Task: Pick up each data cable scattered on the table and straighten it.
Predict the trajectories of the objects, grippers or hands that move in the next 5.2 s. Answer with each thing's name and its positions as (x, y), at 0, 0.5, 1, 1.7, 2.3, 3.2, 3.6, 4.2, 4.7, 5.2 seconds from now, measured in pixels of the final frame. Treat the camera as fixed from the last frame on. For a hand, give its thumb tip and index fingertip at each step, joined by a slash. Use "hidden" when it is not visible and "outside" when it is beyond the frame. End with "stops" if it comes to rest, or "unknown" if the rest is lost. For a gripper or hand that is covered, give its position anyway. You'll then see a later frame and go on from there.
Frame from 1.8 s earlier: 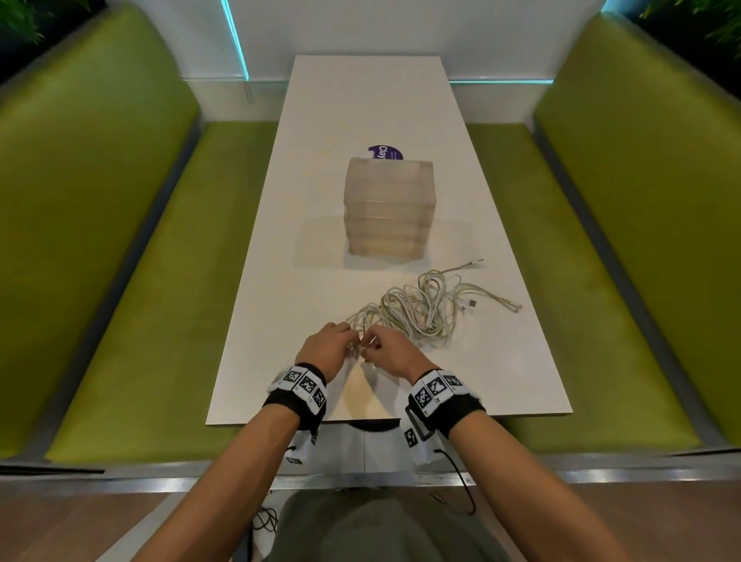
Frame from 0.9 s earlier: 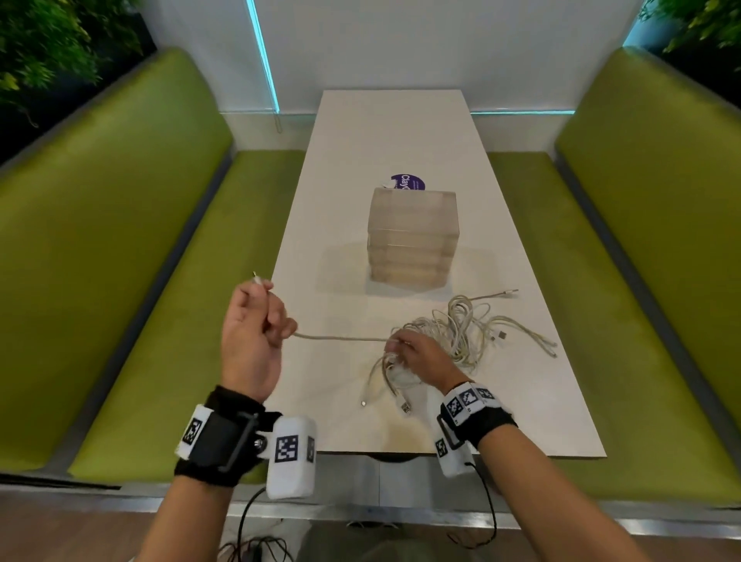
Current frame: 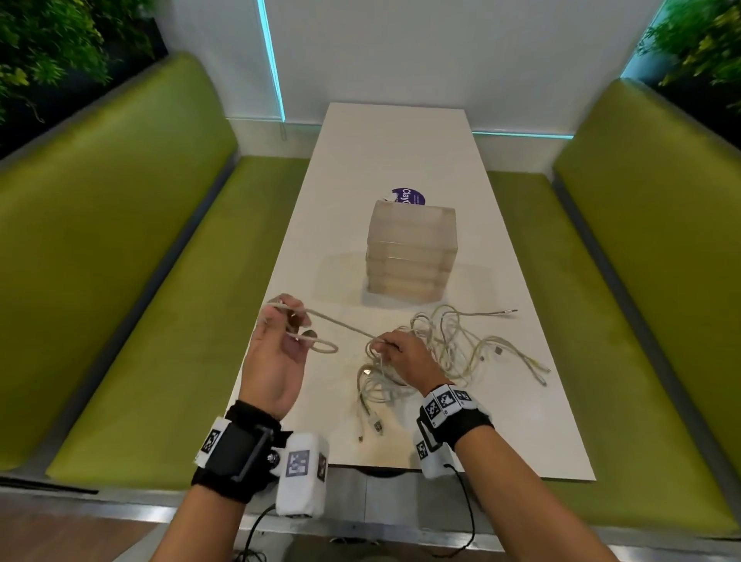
beige braided data cable: (330, 322) (322, 356) (354, 341) (357, 329) (262, 308) (341, 319) (334, 370) (370, 415) (371, 424) (339, 443)
tangle of thin white cables: (440, 348) (442, 345) (431, 340) (424, 340) (396, 353) (391, 352) (392, 348) (398, 351) stops
left hand: (272, 304)/(294, 308) (267, 286)/(294, 307) (362, 334)/(358, 354) (379, 340)/(380, 345) (283, 294)/(287, 303) (350, 329)/(343, 344) (337, 380)/(324, 387) (372, 416)/(373, 395) (376, 430)/(379, 411) (304, 349)/(321, 356)
right hand: (376, 343)/(373, 351) (377, 345)/(375, 354) (371, 344)/(367, 352) (377, 344)/(373, 352) (379, 339)/(374, 346) (370, 333)/(369, 338) (370, 348)/(355, 317) (397, 412)/(390, 425) (387, 412)/(372, 410) (371, 482)/(362, 481)

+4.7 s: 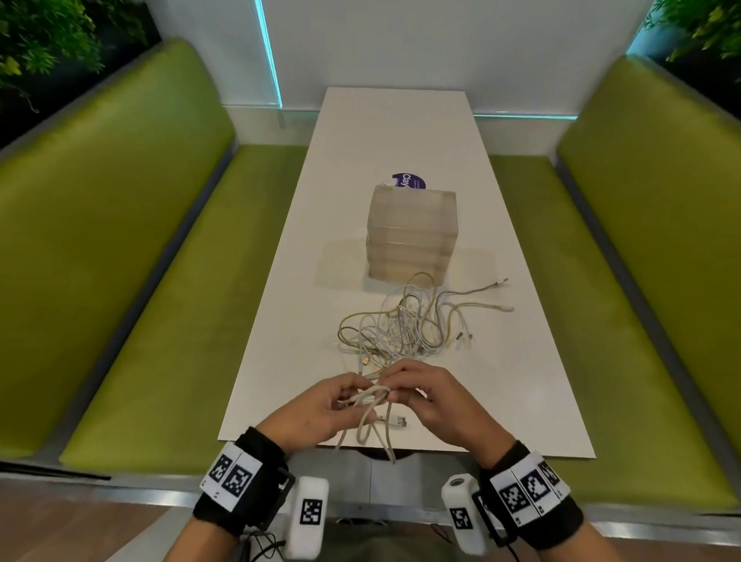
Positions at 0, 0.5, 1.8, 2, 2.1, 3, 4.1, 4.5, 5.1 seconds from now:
beige braided data cable: (373, 406) (342, 425) (310, 452) (297, 430) (304, 430) (345, 409) (314, 384) (312, 381) (308, 376)
white data cable: hidden hidden (359, 407) (359, 407) (354, 409) (356, 351) (350, 311) (362, 306) (333, 310)
tangle of thin white cables: (399, 328) (399, 328) (399, 328) (399, 328) (399, 328) (399, 328) (393, 309) (403, 304) (378, 308)
left hand: (378, 411)/(380, 393) (305, 333)/(322, 340) (262, 346)/(285, 362) (281, 351)/(303, 365) (289, 352)/(307, 363) (341, 333)/(358, 326) (327, 303)/(337, 314) (358, 291)/(368, 308) (304, 279)/(315, 296)
right hand: (389, 393)/(374, 392) (374, 462)/(365, 461) (396, 427)/(391, 410) (382, 419)/(359, 407) (376, 414)/(352, 405) (355, 362)/(362, 361) (376, 310)/(372, 325) (363, 327)/(368, 339) (371, 307)/(368, 316)

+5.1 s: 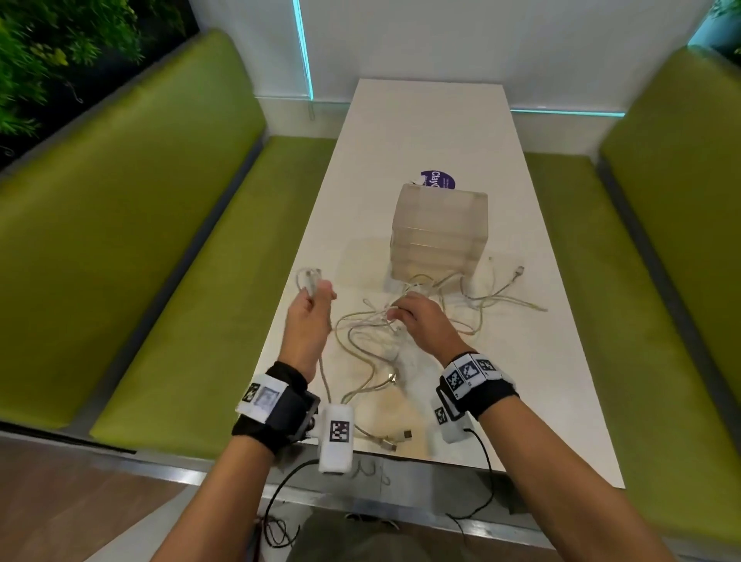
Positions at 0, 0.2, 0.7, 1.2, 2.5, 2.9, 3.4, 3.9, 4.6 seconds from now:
beige braided data cable: (324, 380) (327, 380) (335, 381) hidden (299, 417) (320, 440) (319, 433) (311, 429) (313, 436)
white data cable: (353, 313) (362, 304) (366, 298) (366, 303) (340, 347) (376, 412) (356, 434) (326, 405) (341, 461)
yellowish data cable: (359, 357) (359, 357) (359, 357) (359, 357) (359, 357) (359, 357) (359, 357) (359, 357) (353, 380)
tangle of thin white cables: (399, 315) (410, 320) (392, 317) (392, 319) (398, 349) stops
left hand: (324, 280)/(335, 298) (387, 308)/(373, 322) (359, 286)/(347, 309) (366, 296)/(354, 318) (347, 338)/(331, 362) (379, 392)/(360, 409) (329, 343)/(336, 360) (301, 332)/(312, 350) (331, 376)/(340, 383)
right hand: (392, 311)/(389, 320) (386, 313)/(379, 317) (395, 311)/(397, 317) (413, 309)/(401, 307) (398, 319)/(389, 296) (379, 394)/(365, 374) (381, 452)/(371, 433) (386, 457)/(389, 440) (420, 406)/(417, 396)

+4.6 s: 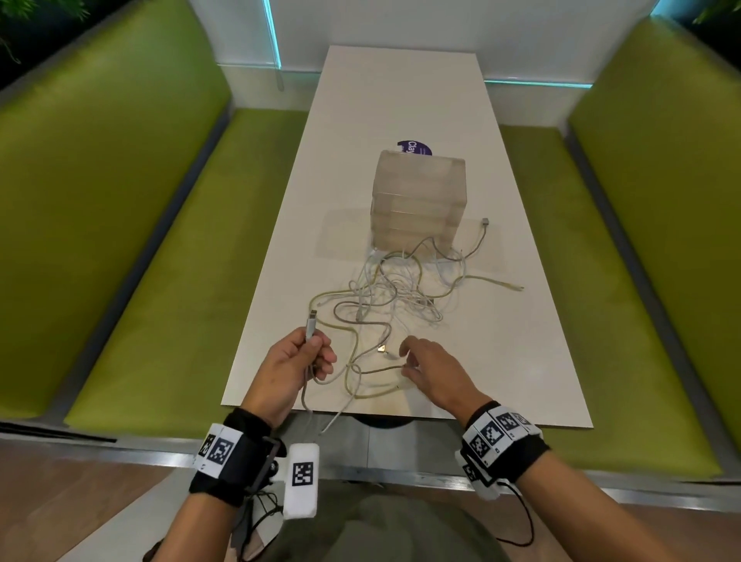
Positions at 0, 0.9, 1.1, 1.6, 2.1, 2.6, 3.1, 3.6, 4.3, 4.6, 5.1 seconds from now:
beige braided data cable: (304, 396) (346, 394) (346, 395) (320, 385) (278, 369) hidden hidden hidden hidden hidden hidden
white data cable: (333, 417) (353, 369) (350, 366) (330, 385) (286, 363) hidden hidden hidden hidden hidden hidden
yellowish data cable: (345, 330) (331, 314) (327, 311) (344, 304) (310, 273) (326, 305) (324, 308) (361, 302) (354, 261) (356, 255) (327, 226)
tangle of thin white cables: (396, 292) (396, 292) (396, 292) (396, 292) (396, 292) (396, 292) (395, 283) (406, 285) (403, 267) (407, 269) (403, 298)
left hand: (319, 338)/(328, 345) (357, 328)/(373, 321) (352, 326)/(370, 312) (304, 289)/(321, 292) (255, 274)/(274, 282) (323, 274)/(325, 292) (285, 269)/(295, 283) (362, 279)/(349, 300) (362, 260)/(351, 279) (360, 260)/(356, 270) (331, 224)/(328, 238)
right hand: (405, 367)/(403, 358) (378, 334)/(365, 319) (360, 324)/(365, 309) (317, 358)/(308, 330) (346, 290)/(343, 309) (332, 323)/(335, 326) (369, 285)/(363, 293) (366, 285)/(362, 288) (367, 280)/(358, 277) (371, 271)/(365, 278) (395, 287)/(390, 290)

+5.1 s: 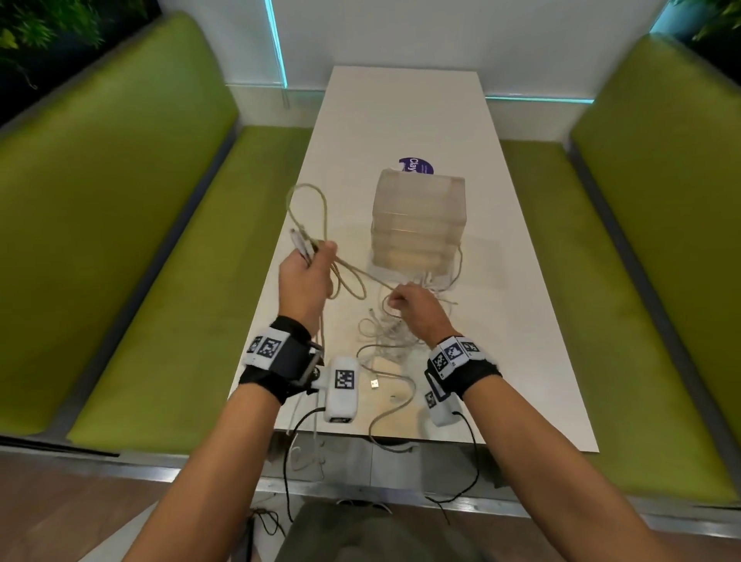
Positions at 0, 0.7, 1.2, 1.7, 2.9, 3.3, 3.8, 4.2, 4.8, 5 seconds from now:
yellowish data cable: (324, 249) (364, 302) (363, 316) (322, 306) (350, 408) (338, 407) (325, 395) (325, 387) (333, 385) (335, 377)
gray braided data cable: (376, 359) (376, 359) (376, 359) (376, 359) (376, 359) (376, 359) (376, 359) (392, 355) (401, 358) (402, 348)
left hand: (330, 246)/(327, 260) (374, 288)/(361, 303) (362, 291)/(349, 302) (319, 292)/(301, 301) (325, 289)/(328, 296) (327, 291)/(335, 298) (322, 292)/(326, 302) (326, 290)/(332, 301) (337, 292)/(347, 305) (340, 295)/(351, 309)
right hand: (395, 305)/(390, 309) (381, 292)/(369, 289) (384, 294)/(378, 287) (412, 290)/(398, 282) (381, 395)/(371, 396) (370, 459)/(360, 452) (387, 479)/(359, 450) (419, 420)/(401, 415) (388, 436)/(397, 415) (393, 399)/(379, 389)

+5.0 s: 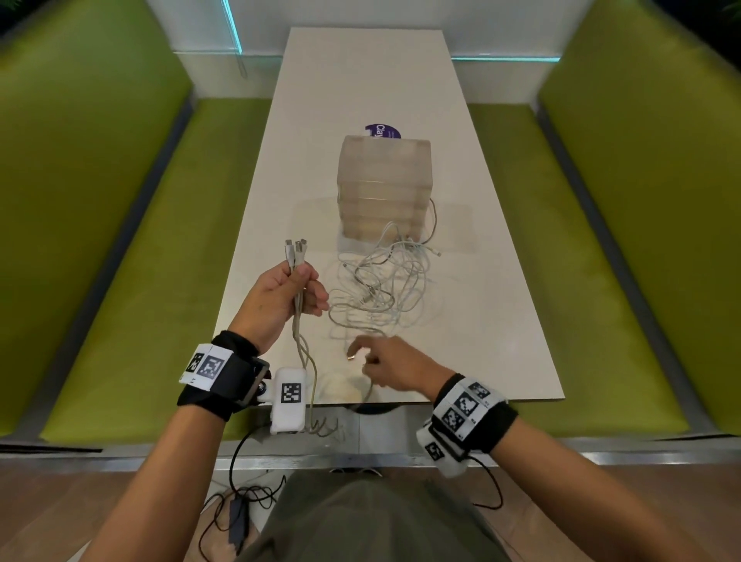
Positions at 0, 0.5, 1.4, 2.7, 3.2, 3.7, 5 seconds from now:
yellowish data cable: (306, 348) (310, 337) (264, 332) (291, 321) (305, 333) (296, 323) (256, 325)
gray braided data cable: (359, 307) (353, 272) (302, 257) (323, 274) (354, 257) (327, 290) (288, 250)
tangle of thin white cables: (383, 282) (383, 282) (361, 296) (371, 302) (371, 302) (371, 302) (367, 284)
left hand: (305, 266)/(316, 279) (314, 270)/(325, 280) (174, 202)/(180, 206) (309, 250)/(320, 250) (335, 269)/(338, 284) (339, 259)/(334, 270) (257, 256)/(253, 260)
right hand: (368, 366)/(354, 358) (370, 284)/(369, 277) (377, 268)/(383, 285) (344, 280)/(339, 268) (357, 238)/(347, 260) (319, 288)/(317, 292) (340, 260)/(340, 264)

